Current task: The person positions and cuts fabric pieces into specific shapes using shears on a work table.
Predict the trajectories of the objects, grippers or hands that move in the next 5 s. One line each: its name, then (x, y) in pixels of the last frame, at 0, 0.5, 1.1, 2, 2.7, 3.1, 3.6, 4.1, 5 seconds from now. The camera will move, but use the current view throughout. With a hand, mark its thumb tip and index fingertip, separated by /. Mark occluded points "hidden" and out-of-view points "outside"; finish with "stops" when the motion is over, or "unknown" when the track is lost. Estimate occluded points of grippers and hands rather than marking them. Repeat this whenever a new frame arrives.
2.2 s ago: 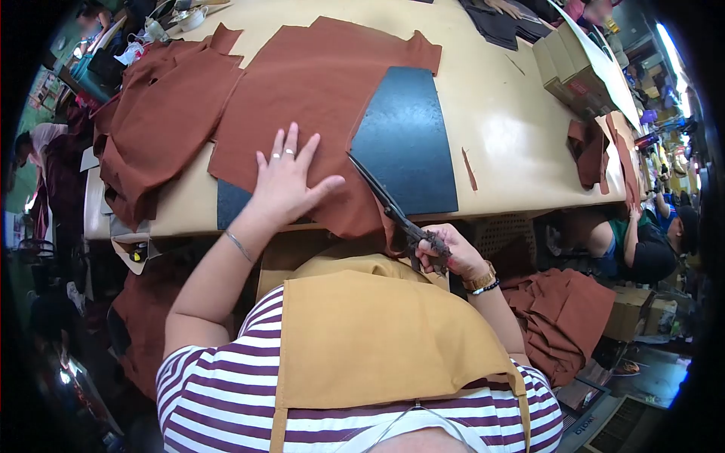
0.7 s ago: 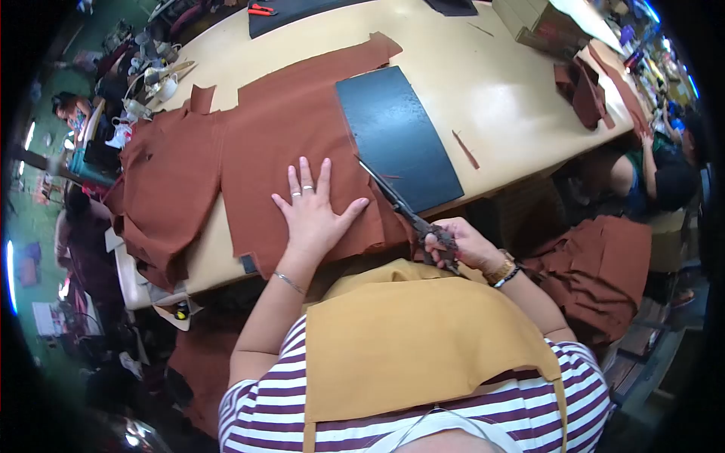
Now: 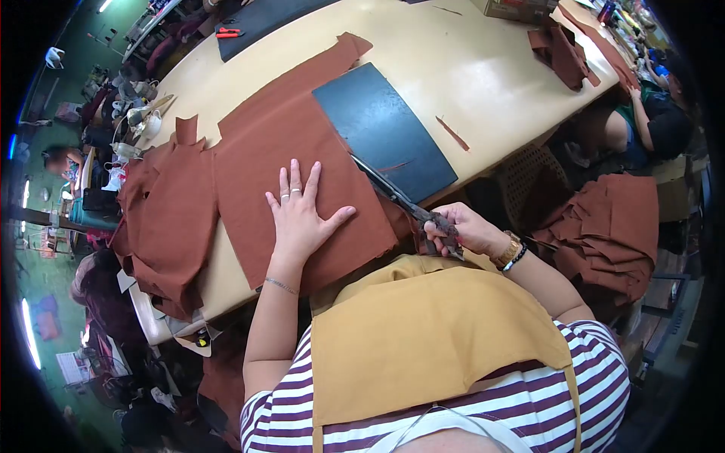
large metal shears with wrapped handles: (407, 204) (406, 203) (406, 202) (398, 195) (404, 200) (399, 197) stops
rust-brown fabric panel: (292, 159) (294, 160) hidden hidden (300, 175) (300, 175) (301, 175) (307, 183) (318, 196)
right hand: (424, 225)/(433, 236) (423, 222)/(431, 238) (424, 223)/(433, 238) (415, 216)/(424, 231) (421, 215)/(429, 231) (415, 211)/(424, 226) (413, 215)/(423, 228) (410, 210)/(416, 223) (408, 211)/(417, 226)

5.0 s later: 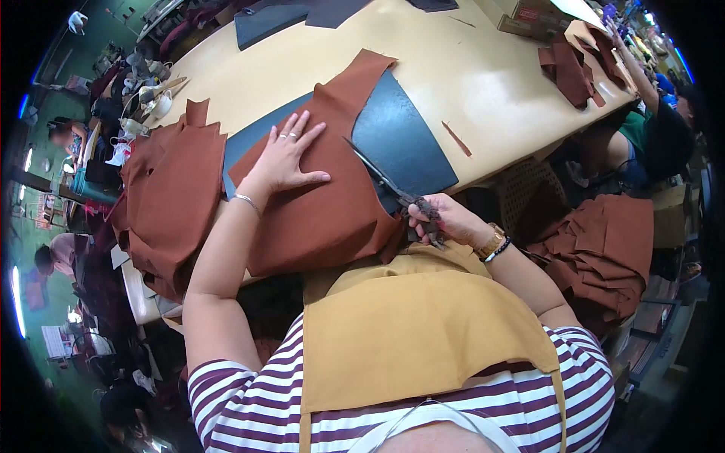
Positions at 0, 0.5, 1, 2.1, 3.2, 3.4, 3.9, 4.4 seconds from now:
rust-brown fabric panel: (321, 187) (321, 191) (325, 196) (333, 198) (348, 190) (349, 191) (350, 195) (358, 199)
left hand: (329, 181)/(321, 125) (340, 197)/(314, 145) (333, 172)/(320, 131) (336, 159)/(327, 141) (361, 180)/(332, 143) unknown

